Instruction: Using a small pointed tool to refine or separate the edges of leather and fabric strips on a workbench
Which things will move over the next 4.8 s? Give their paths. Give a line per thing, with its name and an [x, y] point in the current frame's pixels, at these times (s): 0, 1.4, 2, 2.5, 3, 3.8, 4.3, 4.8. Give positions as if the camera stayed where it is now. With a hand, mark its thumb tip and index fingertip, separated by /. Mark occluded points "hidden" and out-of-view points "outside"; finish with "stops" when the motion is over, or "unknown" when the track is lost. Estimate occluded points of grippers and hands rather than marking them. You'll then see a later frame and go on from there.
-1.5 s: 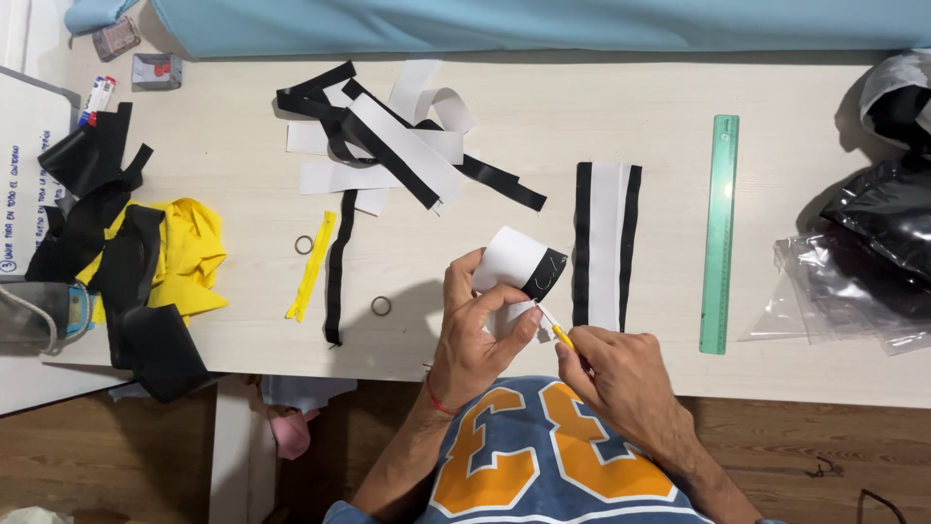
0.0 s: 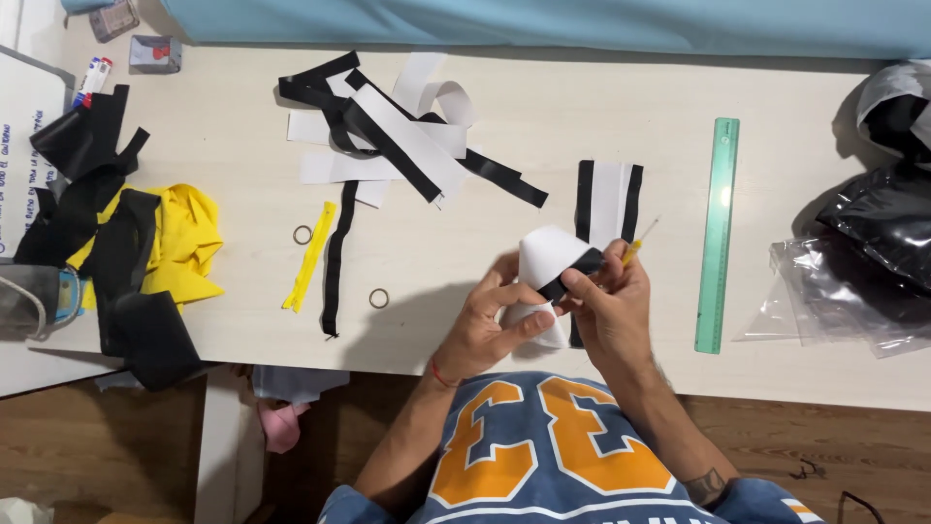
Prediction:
yellow-handled seam ripper: [634, 247] [563, 321] [566, 320] [634, 260] [649, 257] [543, 331] stops
white fabric strip with black leather edge: [554, 268] [538, 272] [545, 267] [543, 273] [548, 266] [496, 272] [503, 271] [510, 270]
left hand: [553, 320]/[548, 315] [549, 318]/[544, 310] [548, 299]/[538, 300] [546, 309]/[540, 308] [541, 317]/[538, 311] [508, 312]/[505, 308] [520, 311]/[513, 304] [524, 313]/[517, 305]
right hand: [564, 272]/[610, 277] [575, 321]/[579, 363] [581, 311]/[591, 359] [568, 287]/[612, 287] [569, 277]/[622, 281] [546, 339]/[570, 374] stops

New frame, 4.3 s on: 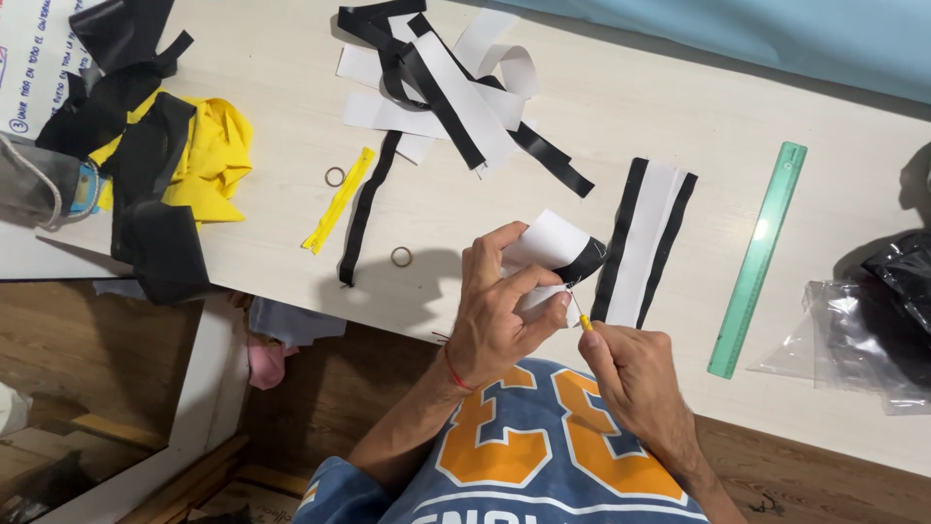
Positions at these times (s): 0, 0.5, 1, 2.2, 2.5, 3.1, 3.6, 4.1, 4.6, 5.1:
yellow-handled seam ripper: [585, 322] [583, 320] [575, 314] [679, 253] [598, 321] [589, 314] [712, 271] [691, 259] [590, 318] [589, 317]
white fabric strip with black leather edge: [557, 253] [562, 254] [566, 252] [576, 266] [559, 253] [578, 261] [600, 262] [588, 265] [558, 252] [560, 257]
left hand: [568, 298]/[559, 289] [570, 300]/[562, 291] [565, 289]/[563, 289] [584, 316]/[575, 306] [571, 301]/[559, 290] [585, 312]/[571, 296] [583, 304]/[571, 303] [593, 319]/[584, 310] [570, 297]/[561, 294] [574, 298]/[565, 292]
right hand: [587, 329]/[603, 371] [586, 329]/[601, 367] [582, 319]/[583, 363] [609, 277]/[648, 287] [598, 327]/[608, 362] [589, 325]/[598, 351] [618, 281]/[668, 305] [613, 279]/[658, 293] [589, 328]/[609, 362] [591, 328]/[610, 360]

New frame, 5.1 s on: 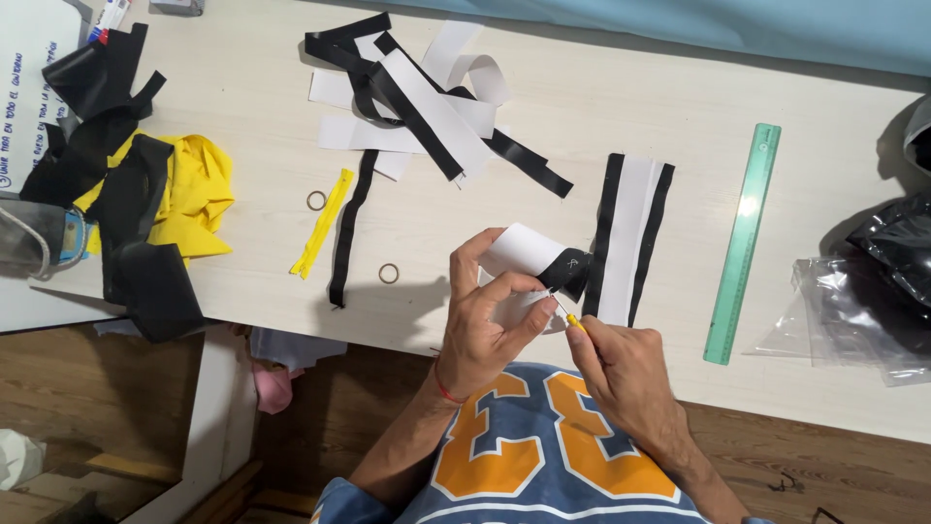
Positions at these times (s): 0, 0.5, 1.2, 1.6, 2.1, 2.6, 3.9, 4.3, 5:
yellow-handled seam ripper: [572, 319] [568, 313] [630, 283] [667, 260] [632, 281] [572, 322] [676, 257] [622, 297] [567, 325]
white fabric strip with black leather edge: [534, 263] [537, 257] [543, 265] [561, 256] [531, 264] [536, 261] [569, 266] [527, 267] [539, 270]
left hand: [550, 303]/[542, 297] [554, 307]/[545, 301] [558, 307]/[544, 298] [563, 306]/[542, 295] [539, 301]/[537, 303] [550, 309]/[546, 309] [566, 319]/[563, 312] [537, 312]/[532, 304] [552, 320]/[545, 310]
right hand: [574, 329]/[596, 360] [568, 322]/[591, 354] [563, 309]/[605, 311] [583, 281]/[633, 293] [638, 290]/[609, 316] [576, 330]/[597, 364] [594, 285]/[644, 289] [620, 312]/[592, 340] [570, 337]/[587, 367]

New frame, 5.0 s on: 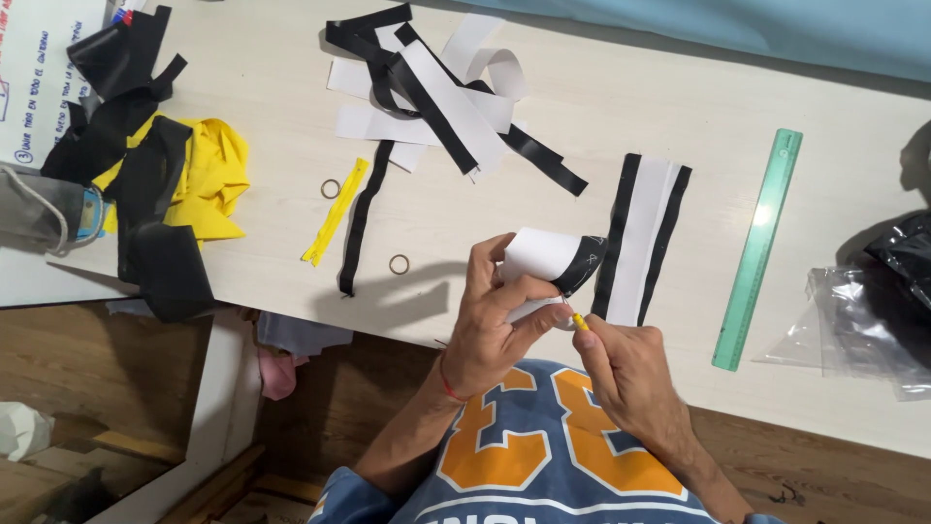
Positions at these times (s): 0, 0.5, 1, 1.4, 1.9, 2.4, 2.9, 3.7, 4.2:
yellow-handled seam ripper: [579, 320] [591, 313] [689, 268] [626, 303] [587, 326] [586, 324] [584, 320] [682, 258] [635, 286]
white fabric strip with black leather edge: [554, 263] [540, 263] [576, 267] [549, 259] [550, 261] [547, 259] [555, 264] [573, 263] [550, 258]
left hand: [565, 314]/[558, 304] [555, 312]/[546, 304] [580, 327]/[559, 308] [560, 304]/[551, 297] [568, 307]/[557, 299] [565, 305]/[555, 297] [571, 309]/[562, 301] [570, 299]/[561, 293] [562, 303]/[550, 294]
right hand: [582, 332]/[597, 364] [575, 340]/[589, 347] [597, 287]/[650, 297] [633, 310]/[604, 351] [588, 335]/[608, 366] [586, 333]/[606, 363] [587, 329]/[607, 358] [595, 276]/[651, 290] [623, 296]/[592, 321]

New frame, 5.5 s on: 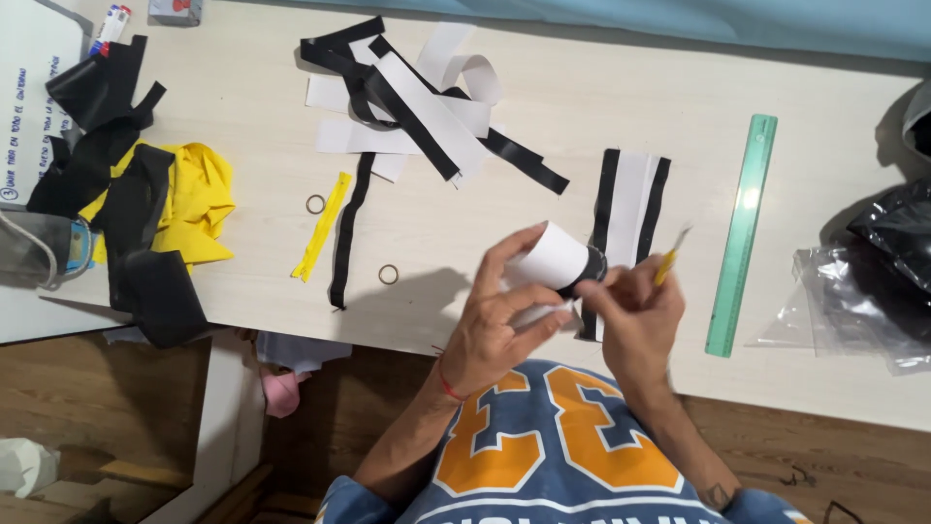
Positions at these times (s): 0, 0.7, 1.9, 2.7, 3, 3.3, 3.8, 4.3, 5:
yellow-handled seam ripper: [668, 263] [574, 313] [575, 304] [594, 301] [564, 310] [561, 310] [595, 298] [677, 258] [573, 318]
white fabric strip with black leather edge: [554, 265] [528, 257] [543, 263] [530, 257] [521, 246] [523, 249] [550, 270] [573, 264] [532, 255]
left hand: [570, 318]/[561, 311] [547, 291]/[535, 287] [564, 309]/[556, 298] [533, 290]/[527, 290] [535, 284]/[529, 289] [538, 287]/[533, 290] [564, 326]/[557, 311] [564, 322]/[555, 302] [544, 299]/[541, 296]
right hand: [581, 283]/[640, 297] [578, 318]/[583, 354] [579, 313]/[580, 344] [588, 310]/[578, 345] [561, 325]/[579, 349] [559, 327]/[575, 350] [591, 311]/[575, 330] [593, 276]/[645, 294] [578, 325]/[602, 357]

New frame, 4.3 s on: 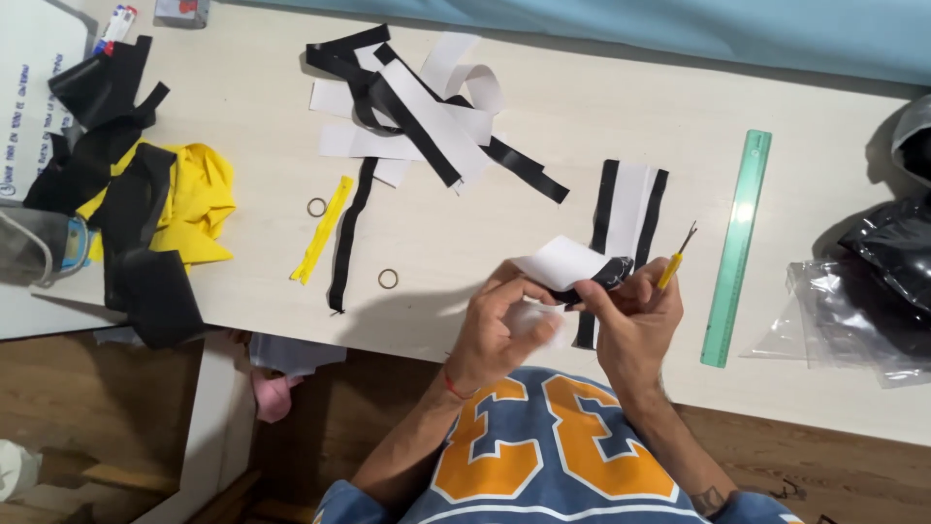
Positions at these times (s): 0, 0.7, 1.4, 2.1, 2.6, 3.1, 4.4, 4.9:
yellow-handled seam ripper: [673, 265] [572, 323] [592, 328] [595, 315] [568, 324] [576, 314] [560, 318] [566, 313]
white fabric strip with black leather edge: [572, 269] [532, 260] [529, 267] [540, 276] [532, 267] [547, 284] [536, 261] [557, 269]
left hand: [563, 327]/[553, 307] [544, 303]/[540, 300] [537, 297]/[530, 297] [532, 307]/[527, 307] [541, 307]/[532, 310] [567, 328]/[556, 322] [535, 294]/[533, 290] [555, 307]/[548, 302]
right hand: [590, 282]/[642, 300] [576, 330]/[599, 362] [592, 338]/[586, 352] [607, 327]/[593, 363] [572, 333]/[593, 366] [580, 325]/[566, 350] [564, 332]/[580, 356] [571, 325]/[569, 347]

